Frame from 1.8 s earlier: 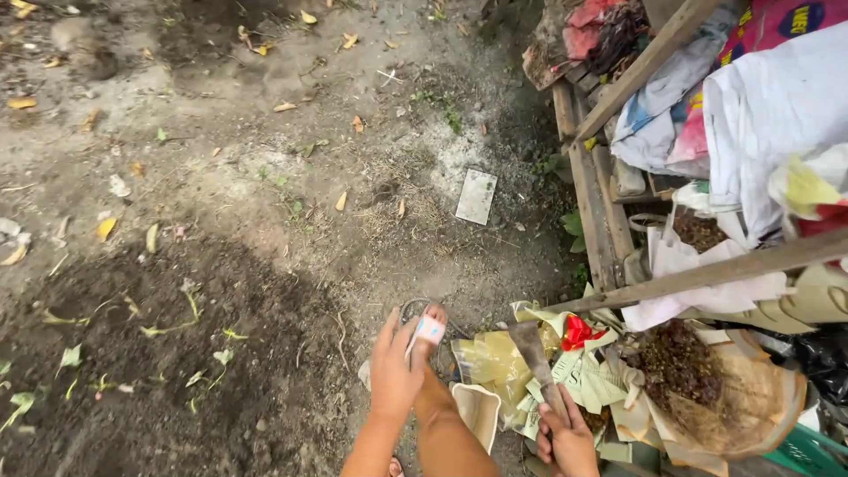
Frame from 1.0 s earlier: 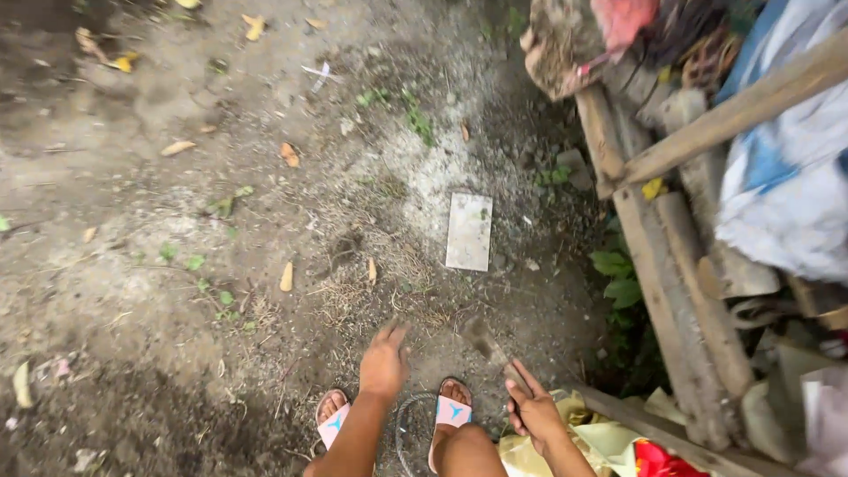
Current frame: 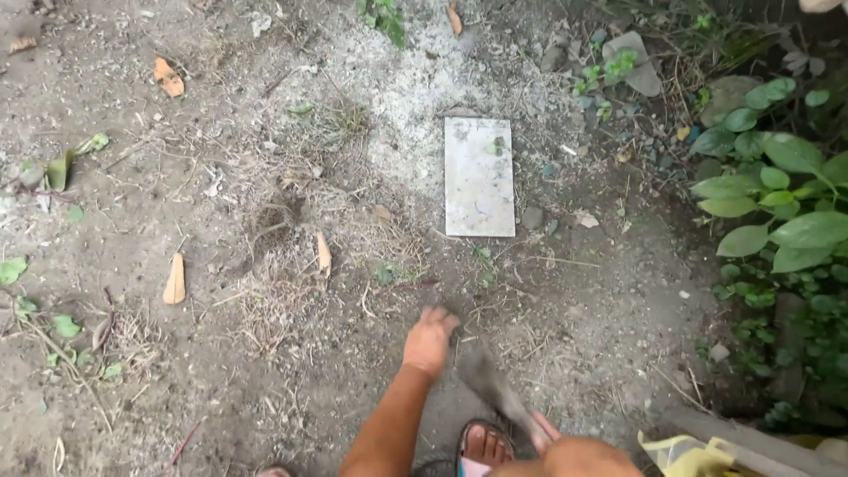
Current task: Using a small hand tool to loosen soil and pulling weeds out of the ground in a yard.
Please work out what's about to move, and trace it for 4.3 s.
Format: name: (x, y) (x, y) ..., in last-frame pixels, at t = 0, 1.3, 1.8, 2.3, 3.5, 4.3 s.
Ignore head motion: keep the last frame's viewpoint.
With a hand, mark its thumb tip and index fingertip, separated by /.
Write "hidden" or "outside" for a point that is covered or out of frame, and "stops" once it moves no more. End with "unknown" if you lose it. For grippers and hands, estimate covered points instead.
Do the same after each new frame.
short machete-like weeding blade: (504, 397) (524, 377) (479, 313) hidden (388, 368) (398, 322)
left hand: (444, 329)/(456, 327) (483, 312)/(494, 293) (490, 298)/(499, 296) (418, 242)/(412, 213) (258, 334)/(253, 325) (188, 337)/(217, 317)
right hand: (499, 453)/(516, 395) (555, 449)/(556, 407) (491, 347)/(490, 331) unknown

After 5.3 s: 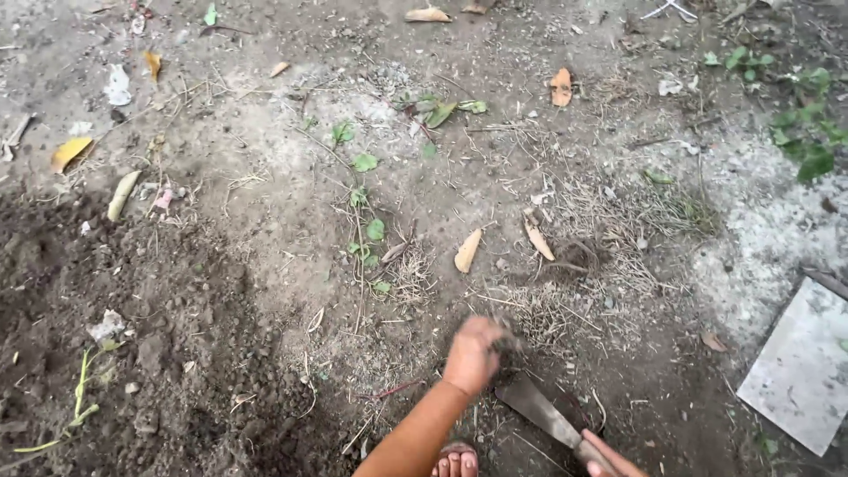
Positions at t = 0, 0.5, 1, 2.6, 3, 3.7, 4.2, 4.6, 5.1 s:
short machete-like weeding blade: (550, 420) (424, 336) (587, 456) (565, 421) (559, 341) hidden hidden (775, 407) (635, 302)
clump of dry grass and roots: (550, 315) (550, 315) (550, 315) (515, 349) (525, 264) (493, 330) (540, 231) (524, 284) (587, 225)
left hand: (494, 330)/(511, 339) (361, 283)/(370, 269) (463, 333)/(487, 317) (512, 368)/(515, 361) (546, 301)/(548, 282) (489, 373)/(493, 352) (556, 271)/(554, 258) (498, 320)/(514, 305) (560, 308)/(575, 243)
right hand: (598, 458)/(588, 429) (452, 380)/(455, 348) outside/(617, 460) outside/(611, 443) (580, 383)/(585, 359) unknown

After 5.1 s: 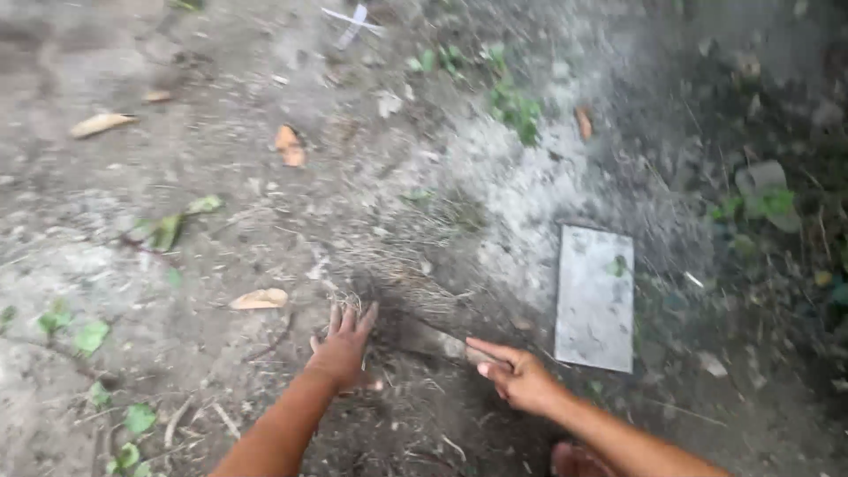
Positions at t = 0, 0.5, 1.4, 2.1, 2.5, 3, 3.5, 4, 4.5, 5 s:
short machete-like weeding blade: (444, 346) (519, 340) (569, 349) hidden hidden (480, 322) (478, 307) (475, 298) (450, 303) (507, 305)
clump of dry grass and roots: (378, 285) (433, 296) (397, 275) (405, 231) (414, 253) (409, 268) (406, 280) (398, 273) (406, 259) (317, 282)
left hand: (384, 388)/(372, 311) (438, 337)/(452, 307) (397, 283)/(397, 277) (429, 281)/(416, 234) (408, 275)/(416, 259) (395, 283)/(397, 255) (395, 288)/(398, 265) (390, 285)/(395, 258) (445, 275)/(423, 253) (334, 298)/(334, 291)
right hand: (486, 374)/(474, 350) (558, 366)/(544, 342) (607, 374)/(590, 351) unknown

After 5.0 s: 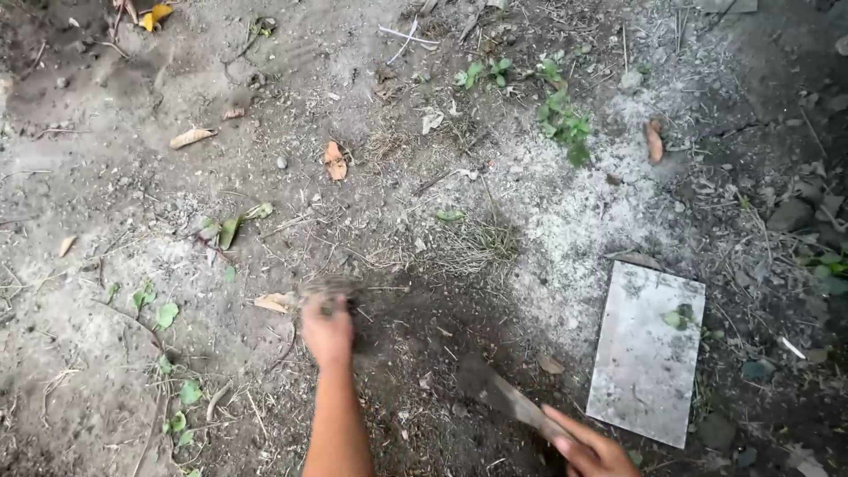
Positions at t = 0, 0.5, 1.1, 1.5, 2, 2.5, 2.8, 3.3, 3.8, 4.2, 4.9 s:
short machete-like weeding blade: (515, 336) (584, 348) (576, 327) (540, 275) (556, 294) (561, 297) (566, 306) (568, 295) (417, 300) (465, 236) (399, 165)
clump of dry grass and roots: (329, 289) (431, 254) (488, 249) (455, 247) (480, 220) (503, 225) (499, 213) (464, 224) (331, 232) (343, 187) (383, 138)
left hand: (343, 305)/(345, 299) (433, 274)/(442, 247) (473, 266)/(496, 250) (458, 241)/(441, 227) (496, 262)/(507, 219) (503, 228)/(500, 236) (504, 244)/(528, 239) (486, 251)/(492, 244) (335, 242)/(339, 233) (354, 205)/(348, 189) (375, 149)/(385, 130)

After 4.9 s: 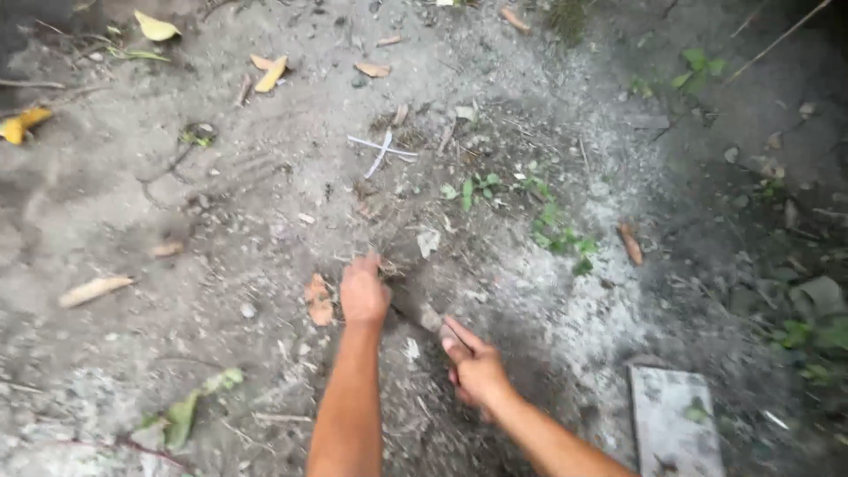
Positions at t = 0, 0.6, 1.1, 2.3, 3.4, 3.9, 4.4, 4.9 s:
short machete-like weeding blade: (424, 315) (430, 305) (442, 321) (497, 356) (517, 328) (645, 422) (671, 348) (727, 351)
clump of dry grass and roots: (378, 268) (356, 269) (386, 265) (356, 352) (460, 278) (279, 360) (523, 252) (591, 111)
left hand: (370, 282)/(377, 259) (355, 291)/(356, 270) (371, 285)/(382, 257) (373, 348)/(358, 342) (475, 289)/(471, 282) (313, 360)/(293, 370) (523, 280)/(525, 262) (621, 166)/(609, 173)
right hand: (451, 336)/(450, 309) (457, 334)/(454, 309) (459, 349)/(462, 322) (529, 399)/(525, 363) (539, 367)/(538, 337) (710, 463)/(676, 432) (714, 377)/(697, 352) (780, 366)/(739, 340)

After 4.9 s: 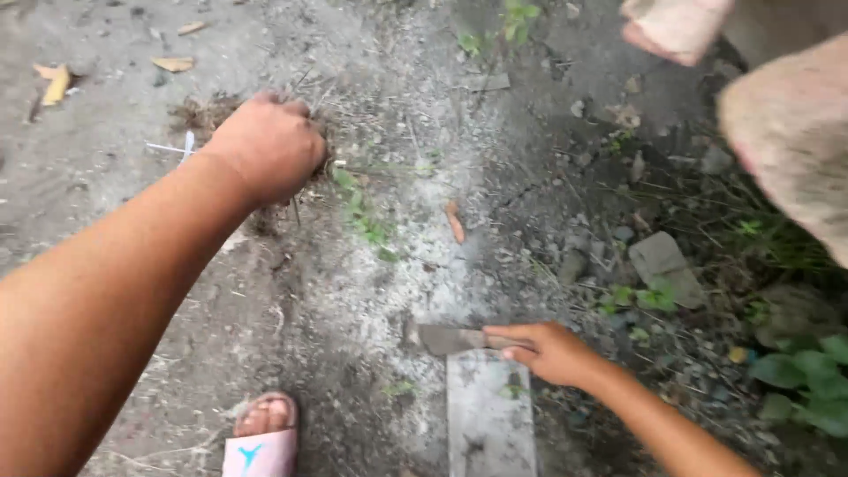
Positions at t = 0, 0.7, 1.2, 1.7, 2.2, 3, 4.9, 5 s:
short machete-like weeding blade: (464, 341) (443, 305) (335, 234) (321, 212) (323, 170) (300, 248) (322, 232) (286, 246)
clump of dry grass and roots: (225, 117) (322, 171) (323, 227) (319, 221) (314, 232) (215, 216) (19, 251) (20, 264)
green leafy weed: (362, 215) (362, 215) (279, 194) (268, 181) (251, 191) (264, 258) outside outside
left hand: (296, 168)/(294, 176) (322, 200)/(332, 181) (310, 202)/(312, 197) (308, 188)/(313, 199) (304, 194)/(299, 184) (246, 257)/(255, 234) (42, 266)/(29, 242) (61, 273)/(46, 251)
right hand: (506, 352)/(482, 327) (465, 308)/(474, 297) (346, 259)/(361, 242) (326, 233)/(343, 218) (332, 197)/(348, 179) (328, 262)/(331, 243) (342, 253)/(349, 238) (310, 259)/(316, 242)

